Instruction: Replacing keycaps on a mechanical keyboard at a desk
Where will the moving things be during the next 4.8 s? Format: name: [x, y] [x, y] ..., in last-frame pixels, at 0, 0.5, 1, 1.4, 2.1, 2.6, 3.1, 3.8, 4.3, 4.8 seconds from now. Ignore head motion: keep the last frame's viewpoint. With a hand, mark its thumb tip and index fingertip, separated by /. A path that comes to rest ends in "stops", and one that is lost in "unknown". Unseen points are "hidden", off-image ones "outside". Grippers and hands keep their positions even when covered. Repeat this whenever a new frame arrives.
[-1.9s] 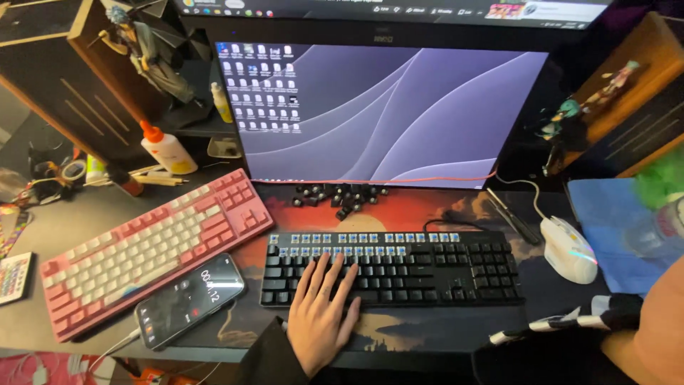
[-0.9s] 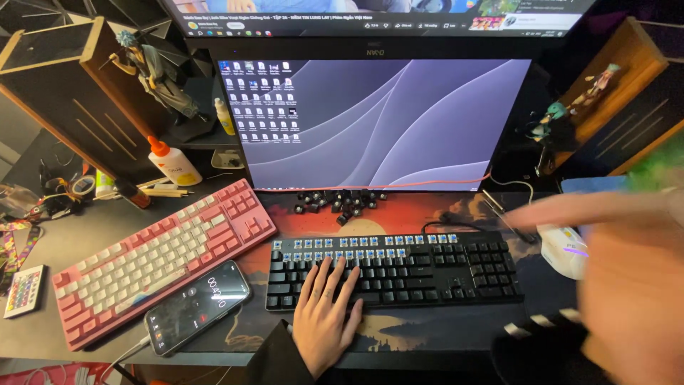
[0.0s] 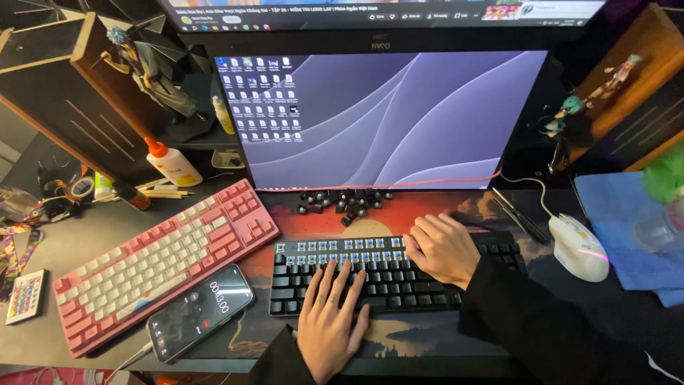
wide black backspace keycap: [419, 252] [421, 233] [408, 204] stops
left hand: [367, 306]/[365, 273] [368, 308]/[363, 273] [368, 308]/[364, 273] [352, 311]/[355, 292] [306, 307]/[308, 291] stops
right hand: [405, 234]/[419, 243] [407, 230]/[426, 235] [423, 256]/[429, 256] [339, 273]/[339, 263] [256, 265]/[266, 260] [259, 269]/[267, 261] [258, 268]/[267, 265] [264, 278]/[285, 269] [272, 276]/[289, 265] [276, 251]/[287, 245]

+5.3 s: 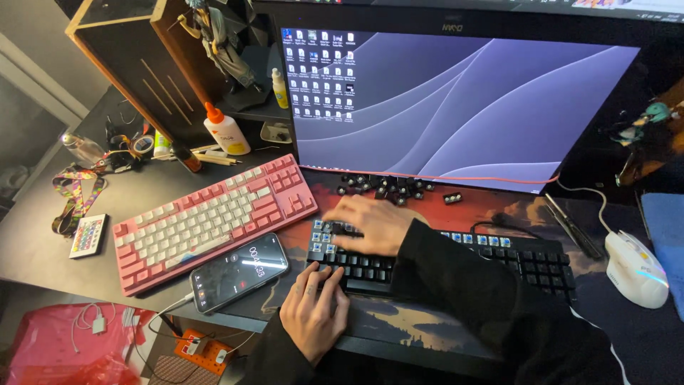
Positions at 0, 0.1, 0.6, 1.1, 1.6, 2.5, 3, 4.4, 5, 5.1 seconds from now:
small black keycap: hidden [334, 236] [333, 233] [342, 190] hidden hidden hidden hidden hidden hidden
right hand: [334, 242]/[324, 220] [332, 238]/[325, 225] [325, 232]/[323, 226] [348, 195]/[342, 186] [331, 244]/[334, 240] [327, 244]/[335, 239] [334, 217]/[331, 200] [369, 251]/[362, 242] [375, 215]/[361, 214] [372, 236]/[366, 226]

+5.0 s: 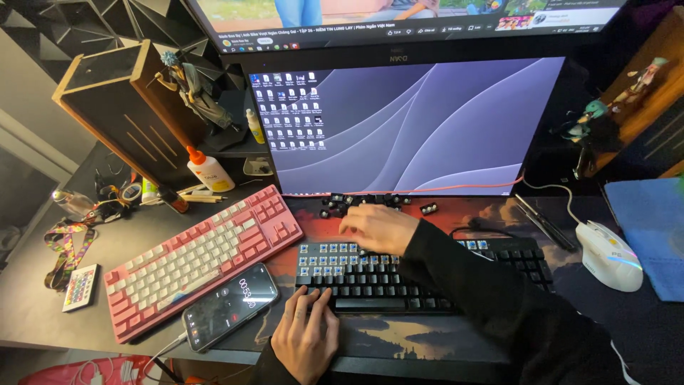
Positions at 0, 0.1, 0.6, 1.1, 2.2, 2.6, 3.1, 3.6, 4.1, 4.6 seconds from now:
white gaming mouse: [609, 257] [609, 257] [609, 257] [603, 254] [607, 266] [610, 265] [610, 267] [607, 270] [607, 270] [595, 285]
left hand: [323, 303]/[329, 290] [322, 303]/[328, 290] [323, 302]/[329, 289] [344, 271]/[335, 269] [369, 265]/[351, 261] [370, 260]/[357, 259] [375, 261]/[357, 259] [373, 262]/[357, 258] [196, 292]/[192, 271] [145, 313]/[129, 293]
right hand: [356, 234]/[343, 234] [356, 254]/[350, 245] [368, 219]/[358, 203] [591, 262]/[609, 231] [599, 274]/[600, 245] [602, 275]/[601, 245] [598, 276]/[600, 244] [597, 285]/[598, 250] [599, 266]/[608, 242] [379, 220]/[376, 214]

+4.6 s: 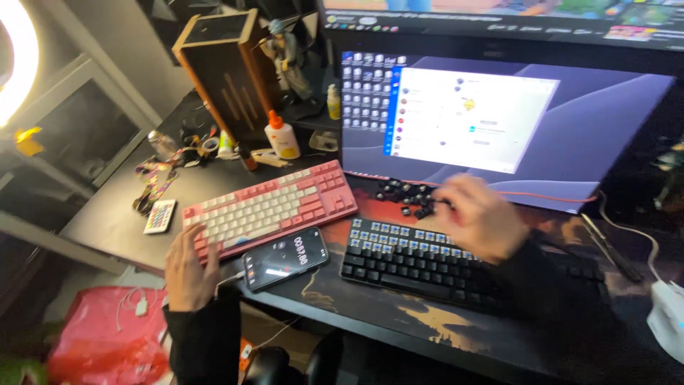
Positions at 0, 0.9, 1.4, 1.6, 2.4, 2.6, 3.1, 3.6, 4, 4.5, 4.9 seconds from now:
white gaming mouse: [668, 321] [668, 321] [668, 321] [668, 321] [668, 321] [668, 321] [668, 321] [668, 321] [668, 321] [673, 311] [679, 309]
left hand: [213, 247]/[203, 226] [219, 242]/[216, 220] [220, 247]/[222, 228] [218, 245]/[219, 226] [221, 236]/[215, 222] [225, 237]/[218, 223] [229, 236]/[220, 223] [231, 237]/[217, 220] [231, 239]/[217, 220] [323, 270]/[325, 249] [413, 296]/[421, 266]
right hand: [440, 206]/[439, 199] [253, 228]/[244, 210] [253, 233]/[250, 218] [252, 239]/[255, 227] [267, 230]/[266, 204] [266, 226]/[267, 203] [267, 227]/[270, 205] [278, 224]/[283, 200] [307, 242]/[305, 225] [642, 299]/[658, 276] [667, 314]/[676, 281]

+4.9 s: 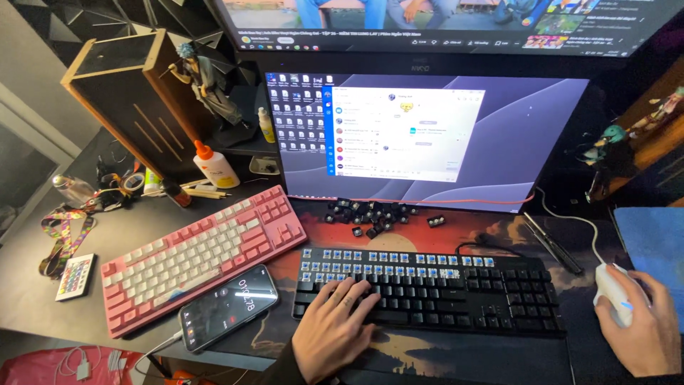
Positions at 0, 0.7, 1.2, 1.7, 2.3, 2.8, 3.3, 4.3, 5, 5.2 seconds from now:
white gaming mouse: [618, 293] [612, 293] [611, 293] [611, 293] [603, 281] [611, 290] stops
left hand: [374, 328]/[378, 294] [344, 318]/[356, 289] [347, 313]/[357, 290] [350, 312]/[357, 293] [348, 317]/[355, 292] [367, 322]/[373, 301] [372, 318]/[381, 300] [368, 314]/[381, 299] [366, 314]/[374, 302] [365, 317]/[372, 305]
right hand: [608, 299]/[612, 268] [602, 302]/[601, 271] [600, 300]/[599, 270] [600, 302]/[599, 269] [591, 289]/[597, 258] [431, 342]/[428, 310] [412, 320]/[412, 300] [398, 324]/[408, 304] [405, 306]/[405, 315] [403, 303]/[404, 313]

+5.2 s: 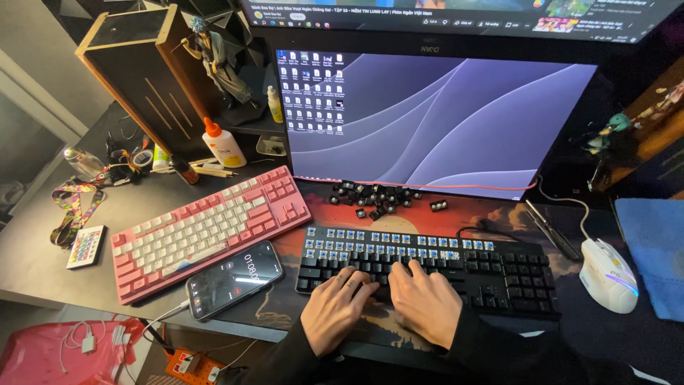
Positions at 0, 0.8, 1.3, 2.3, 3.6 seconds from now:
black spacebar keycap: [378, 294] [377, 290] [377, 272] [371, 186] [371, 186]
left hand: [368, 294]/[375, 283] [362, 291]/[371, 275] [371, 275]/[369, 263] [321, 286]/[325, 273] [330, 298]/[338, 271]
right hand: [405, 283]/[405, 293] [397, 306]/[399, 282] [383, 285]/[395, 268] [347, 266]/[351, 249] [350, 290]/[349, 263]

